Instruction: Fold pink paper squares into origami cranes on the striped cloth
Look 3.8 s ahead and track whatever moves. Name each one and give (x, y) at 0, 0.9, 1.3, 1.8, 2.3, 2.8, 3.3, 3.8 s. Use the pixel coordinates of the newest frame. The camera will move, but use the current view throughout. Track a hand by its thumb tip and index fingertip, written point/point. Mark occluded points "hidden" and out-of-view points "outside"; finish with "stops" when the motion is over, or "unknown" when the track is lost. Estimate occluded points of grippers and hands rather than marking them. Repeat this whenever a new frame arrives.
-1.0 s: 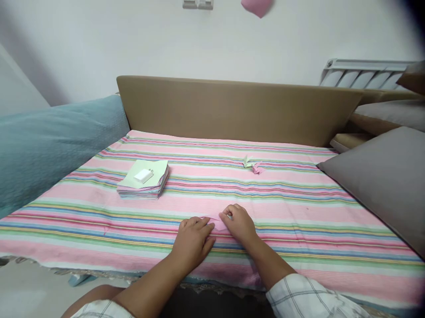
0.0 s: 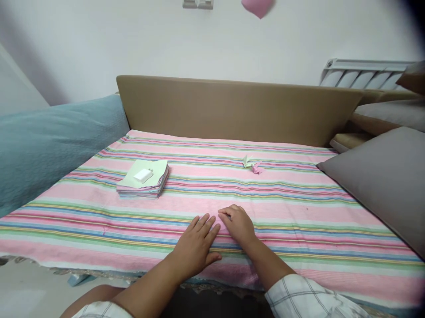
pink origami paper: (218, 223) (216, 221) (214, 220) (222, 224) (226, 224) stops
left hand: (220, 259)/(222, 227) (210, 257)/(214, 220) (201, 219)/(200, 210) (227, 251)/(225, 219) (229, 257)/(224, 221) stops
right hand: (221, 213)/(218, 213) (221, 214)/(218, 214) (222, 214)/(218, 214) (223, 213)/(219, 213) (226, 214)/(231, 222) (230, 211)/(238, 224) (230, 217)/(239, 225) (233, 216)/(238, 226)

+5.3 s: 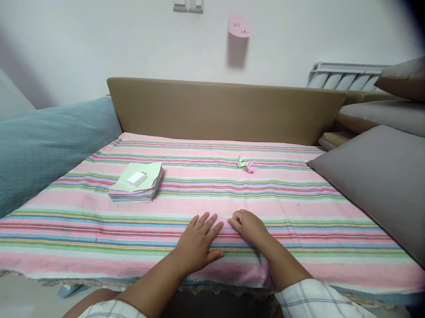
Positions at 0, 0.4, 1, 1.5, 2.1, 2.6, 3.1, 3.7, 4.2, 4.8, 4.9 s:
pink origami paper: (223, 223) (224, 223) (223, 223) (223, 224) (223, 222) (226, 223) (222, 223) (218, 226) stops
left hand: (223, 256)/(224, 225) (224, 257)/(223, 224) (223, 257)/(222, 223) (223, 256)/(222, 225) (223, 256)/(222, 224) (224, 255)/(222, 224) (223, 256)/(221, 224) (222, 254)/(221, 218) (213, 254)/(216, 224) (211, 255)/(215, 228) (211, 255)/(214, 228)
right hand: (230, 220)/(236, 226) (232, 221)/(236, 224) (232, 225)/(218, 215) (238, 225)/(226, 221) (239, 231)/(224, 225) (245, 226)/(233, 224) (231, 231)/(222, 215) (222, 247)/(216, 222) (220, 253)/(213, 231) (222, 249)/(216, 227) (222, 246)/(218, 223)

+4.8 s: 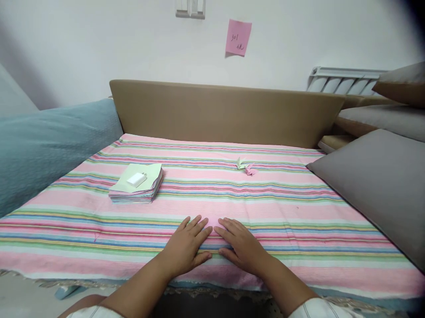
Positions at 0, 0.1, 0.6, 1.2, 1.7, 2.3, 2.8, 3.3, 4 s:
right hand: (221, 251)/(215, 228) (221, 248)/(217, 224) (224, 242)/(219, 226) (225, 238)/(220, 224) (223, 242)/(216, 230) (227, 226)/(225, 226) (226, 222)/(228, 228) stops

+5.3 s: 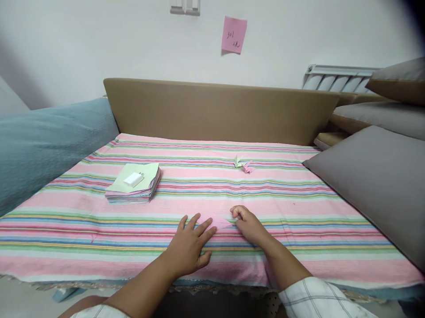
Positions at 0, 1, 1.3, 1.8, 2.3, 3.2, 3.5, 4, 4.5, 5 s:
pink origami paper: (218, 223) (218, 223) (219, 223) (212, 222) (213, 226) (207, 220) (212, 224) (213, 223) (218, 224) (212, 222)
right hand: (241, 224)/(235, 219) (227, 220)/(231, 227) (233, 220)/(234, 228) (210, 247)/(210, 218) unknown

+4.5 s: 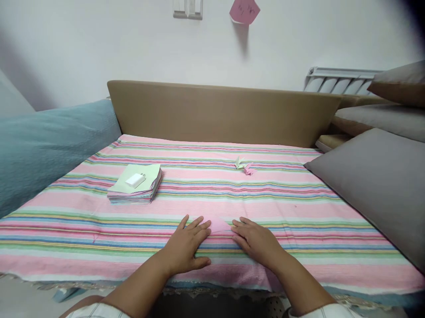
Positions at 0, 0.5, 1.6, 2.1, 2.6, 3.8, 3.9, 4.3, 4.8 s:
pink origami paper: (218, 226) (213, 224) (223, 225) (218, 227) (226, 226) (217, 229) (216, 228) (213, 226) (206, 227)
left hand: (208, 265)/(214, 232) (204, 233)/(208, 227) (223, 262)/(224, 227) (219, 264)/(223, 225) (223, 267)/(223, 226) (223, 265)/(224, 225) (222, 263)/(224, 225) (212, 271)/(220, 231) (195, 264)/(203, 229)
right hand: (235, 236)/(229, 229) (224, 232)/(219, 227) (229, 220)/(225, 216) (213, 255)/(217, 223) (226, 249)/(233, 225) (210, 250)/(213, 222) (210, 252)/(213, 220) (210, 254)/(214, 219) (211, 255)/(211, 226)

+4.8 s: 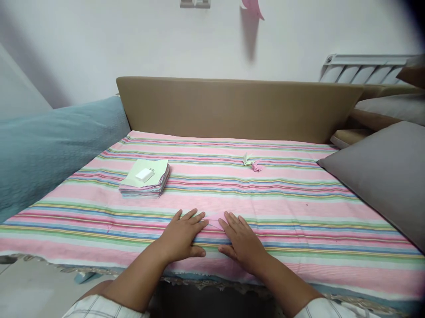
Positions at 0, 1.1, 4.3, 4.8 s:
pink origami paper: (213, 222) (221, 223) stops
left hand: (203, 256)/(211, 223) (217, 235)/(221, 229) unknown
right hand: (218, 249)/(218, 221) (221, 253)/(223, 221) (224, 242)/(226, 219) (227, 229)/(226, 226)

